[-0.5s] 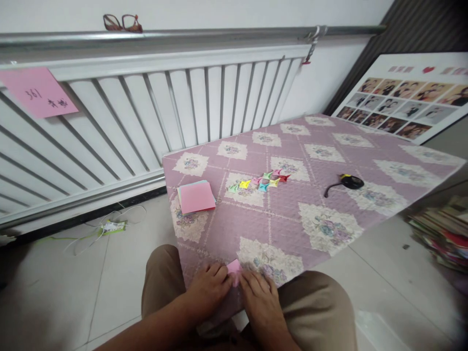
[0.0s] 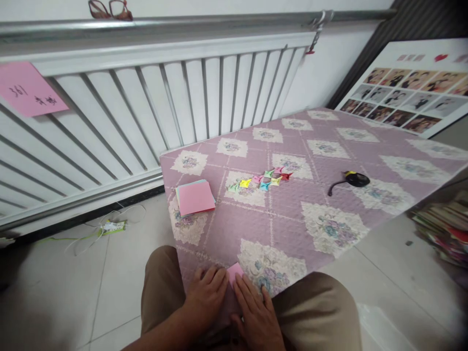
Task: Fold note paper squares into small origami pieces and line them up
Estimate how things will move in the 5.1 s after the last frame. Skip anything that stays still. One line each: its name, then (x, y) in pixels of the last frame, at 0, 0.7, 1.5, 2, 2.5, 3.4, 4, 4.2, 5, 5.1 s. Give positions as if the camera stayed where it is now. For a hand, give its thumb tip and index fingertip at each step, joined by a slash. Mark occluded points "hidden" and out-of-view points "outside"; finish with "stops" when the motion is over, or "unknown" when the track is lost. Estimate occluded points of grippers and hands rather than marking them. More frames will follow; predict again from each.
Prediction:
left hand: (224, 293)/(229, 276) (227, 279)/(225, 276) (229, 276)/(232, 268) (231, 280)/(230, 279) (226, 272)/(225, 277) (221, 285)/(221, 290) (223, 278)/(219, 285) stops
right hand: (237, 308)/(232, 285) (242, 281)/(241, 285) (245, 277)/(244, 277) (243, 277)/(240, 277) (238, 270)/(236, 272) (239, 286)/(238, 286) (235, 274)/(241, 283) stops

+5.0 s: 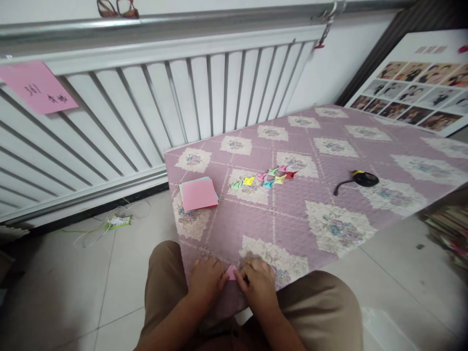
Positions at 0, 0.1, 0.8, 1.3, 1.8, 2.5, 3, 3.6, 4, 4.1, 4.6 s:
right hand: (237, 268)/(243, 278) (237, 268)/(242, 276) (238, 270)/(237, 272) (237, 269)/(237, 274) (236, 269)/(236, 273) (240, 271)/(237, 273) (241, 270)/(241, 274) (238, 290)/(229, 277) (233, 293)/(227, 277) (235, 293)/(229, 278) (238, 274)/(240, 279)

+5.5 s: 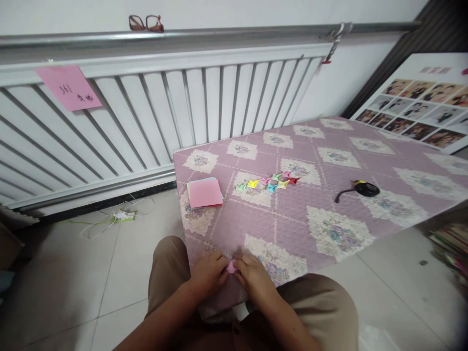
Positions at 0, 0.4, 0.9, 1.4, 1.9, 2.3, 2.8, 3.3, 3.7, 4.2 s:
small folded pink paper: (231, 267) (231, 265) (235, 255) (234, 264) (233, 274) (237, 271) (234, 269) (240, 274) (242, 281) (244, 285)
left hand: (227, 272)/(227, 269) (228, 267)/(230, 267) (233, 257)/(236, 256) (232, 256)/(227, 262) (227, 266)/(225, 268) (231, 265)/(228, 267) (229, 263)/(224, 265) (234, 265)/(236, 264) (244, 302)/(246, 281) (243, 297)/(245, 296)
right hand: (238, 272)/(233, 267) (238, 269)/(236, 270) (240, 258)/(239, 266) (236, 257)/(235, 268) (235, 262)/(234, 272) (237, 265)/(243, 271) (241, 270)/(232, 268) (239, 280)/(236, 283) (242, 287)/(243, 290) (246, 291)/(252, 297)

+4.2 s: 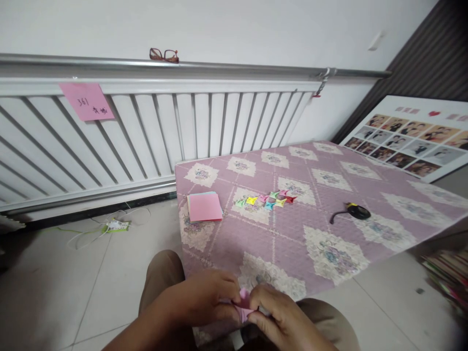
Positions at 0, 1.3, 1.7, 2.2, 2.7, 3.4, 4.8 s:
small folded pink paper: (244, 305) (243, 285) (241, 285) (235, 285) (237, 287) (235, 291) (234, 292)
left hand: (244, 319)/(245, 318) (245, 293)/(242, 302) (241, 291)/(241, 300) (238, 290)/(238, 304) (237, 292)/(238, 303) (229, 287)/(232, 289) (231, 285)/(231, 286)
right hand: (247, 312)/(252, 319) (246, 274)/(246, 284) (244, 271)/(246, 286) (239, 276)/(236, 284) (240, 279)/(237, 281) (239, 286)/(235, 286) (243, 292)/(242, 295)

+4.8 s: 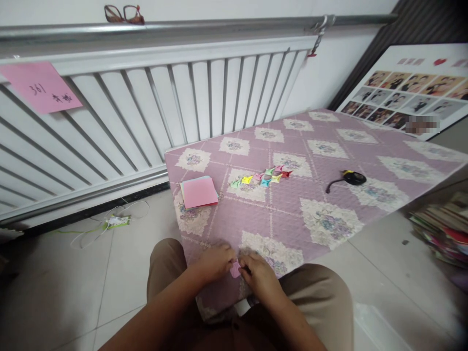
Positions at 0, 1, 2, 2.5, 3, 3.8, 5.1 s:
left hand: (232, 263)/(232, 264) (233, 264)/(232, 266) (231, 270)/(232, 275) (231, 271)/(230, 273) (231, 269)/(228, 272) (230, 274)/(230, 273) (232, 283)/(237, 269)
right hand: (244, 268)/(243, 271) (244, 267)/(240, 271) (241, 274)/(236, 274) (243, 272)/(236, 267) (241, 274)/(236, 271) (241, 277)/(236, 273) (244, 285)/(238, 272)

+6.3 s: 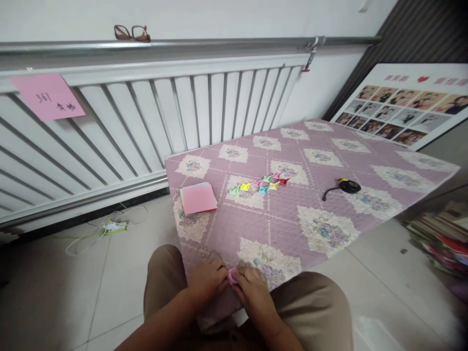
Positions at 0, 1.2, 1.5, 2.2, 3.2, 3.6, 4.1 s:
left hand: (229, 279)/(225, 276) (228, 269)/(227, 270) (229, 271)/(229, 275) (228, 278)/(228, 280) (228, 274)/(227, 280) (229, 271)/(226, 279) (229, 267)/(224, 272)
right hand: (234, 281)/(231, 272) (236, 270)/(235, 277) (236, 276)/(231, 275) (234, 282)/(230, 273) (235, 273)/(237, 280) (236, 272)/(240, 280) (236, 269)/(239, 278)

